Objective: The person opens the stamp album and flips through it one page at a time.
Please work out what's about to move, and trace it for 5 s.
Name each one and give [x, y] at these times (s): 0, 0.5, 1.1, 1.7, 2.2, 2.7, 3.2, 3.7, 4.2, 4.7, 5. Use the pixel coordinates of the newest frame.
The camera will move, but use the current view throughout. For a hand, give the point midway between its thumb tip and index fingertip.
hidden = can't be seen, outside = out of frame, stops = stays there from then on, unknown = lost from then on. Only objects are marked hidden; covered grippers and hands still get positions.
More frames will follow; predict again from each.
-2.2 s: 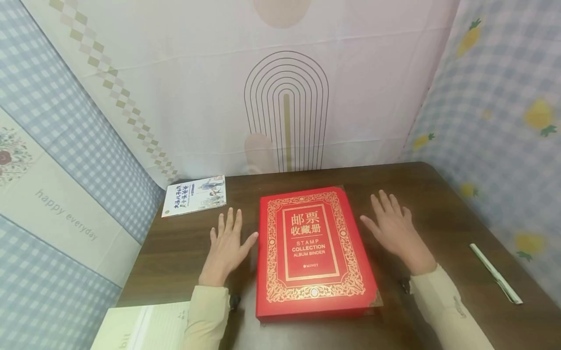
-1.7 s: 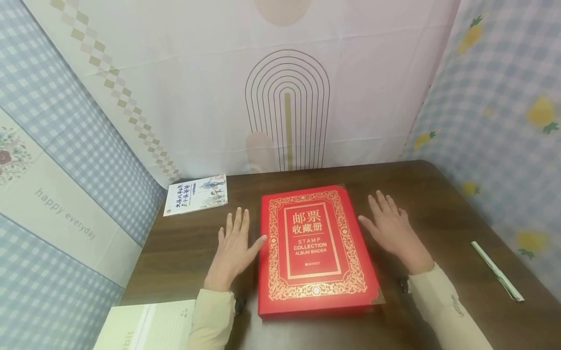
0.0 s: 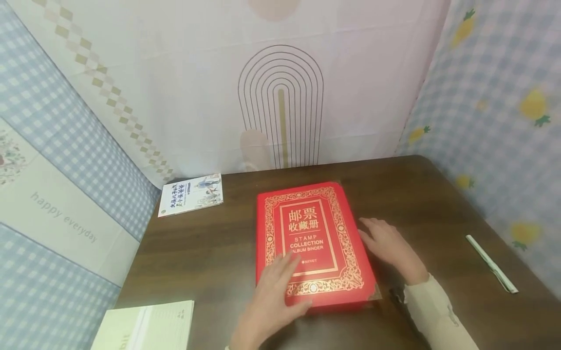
red stamp album: [309, 244] [309, 244] [308, 242] [305, 237] [296, 234] [289, 237] [286, 236] [283, 239] [271, 250] [262, 254] [258, 255]
left hand: [309, 278] [312, 292] [311, 290] [304, 288] [295, 281] [284, 279] [280, 278] [275, 279] [259, 281] [238, 289] [234, 304]
right hand: [359, 226] [355, 230] [352, 225] [347, 231] [343, 237] [333, 231] [326, 229] stops

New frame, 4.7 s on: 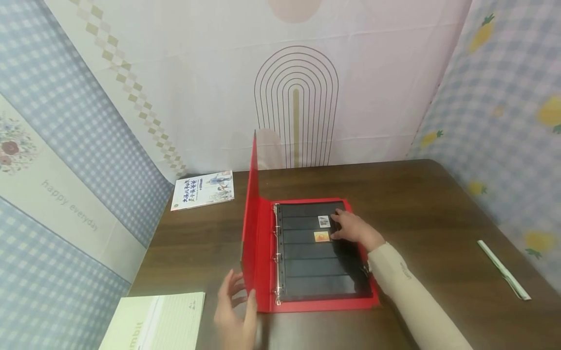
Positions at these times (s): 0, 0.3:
left hand: [247, 280] [243, 295]

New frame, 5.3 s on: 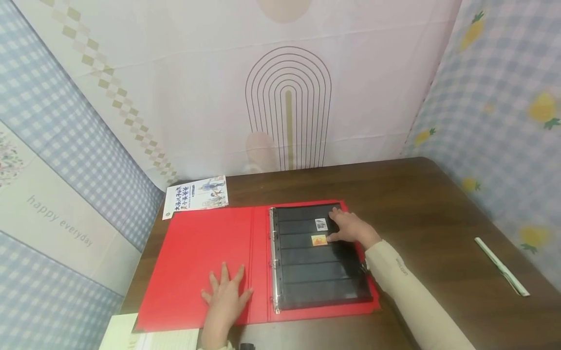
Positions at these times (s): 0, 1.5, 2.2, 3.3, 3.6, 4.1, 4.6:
right hand: [330, 225] [326, 223] [325, 219] [336, 208] [341, 205] [342, 214] [346, 220]

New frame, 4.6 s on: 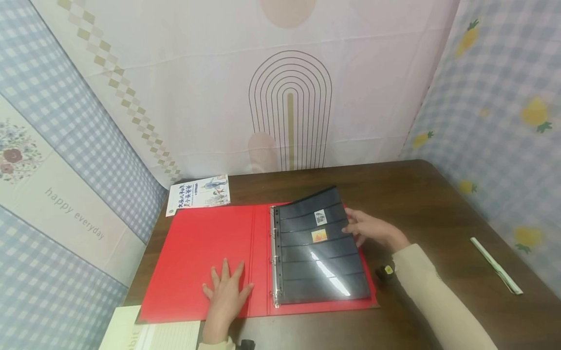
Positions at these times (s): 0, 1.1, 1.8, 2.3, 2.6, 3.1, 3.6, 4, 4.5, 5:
black album page with white and orange stamps: [318, 248] [317, 240] [308, 237] [302, 235] [298, 235] [293, 235] [288, 237] [278, 236] [275, 236] [269, 231]
left hand: [250, 272] [250, 272] [250, 273] [250, 273] [250, 273] [248, 266] [266, 221] [274, 205] [276, 205] [268, 210]
right hand: [345, 218] [334, 205] [323, 197] [311, 192] [303, 191] [291, 190] [283, 191] [276, 195] [273, 192] [294, 205]

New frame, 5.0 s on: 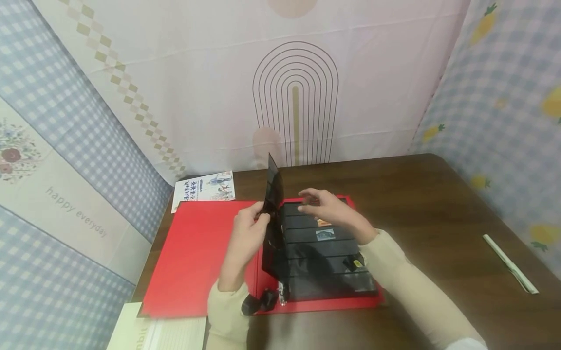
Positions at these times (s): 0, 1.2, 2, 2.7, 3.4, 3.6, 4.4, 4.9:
black album page with white and orange stamps: [274, 230] [265, 231] [255, 235] [244, 237] [238, 241] [237, 241] [236, 248] [240, 251]
left hand: [273, 208] [256, 207] [239, 206] [225, 219] [207, 228] [207, 231] [198, 248] [205, 257]

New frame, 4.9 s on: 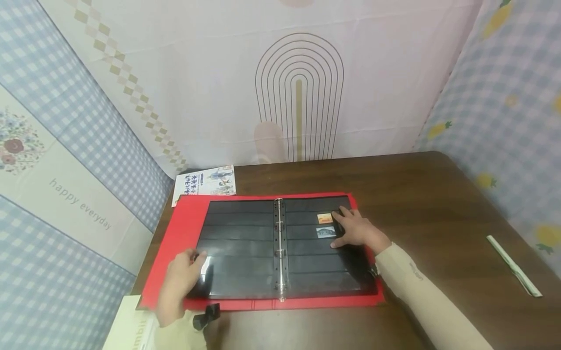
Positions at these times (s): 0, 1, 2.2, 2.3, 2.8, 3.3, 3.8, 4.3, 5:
left hand: [205, 252] [232, 253] [260, 273] [260, 274] [260, 274] [262, 272] [267, 275] stops
right hand: [333, 227] [335, 219] [336, 215] [336, 216] [335, 219] [335, 218] [334, 216] [333, 212] [331, 208]

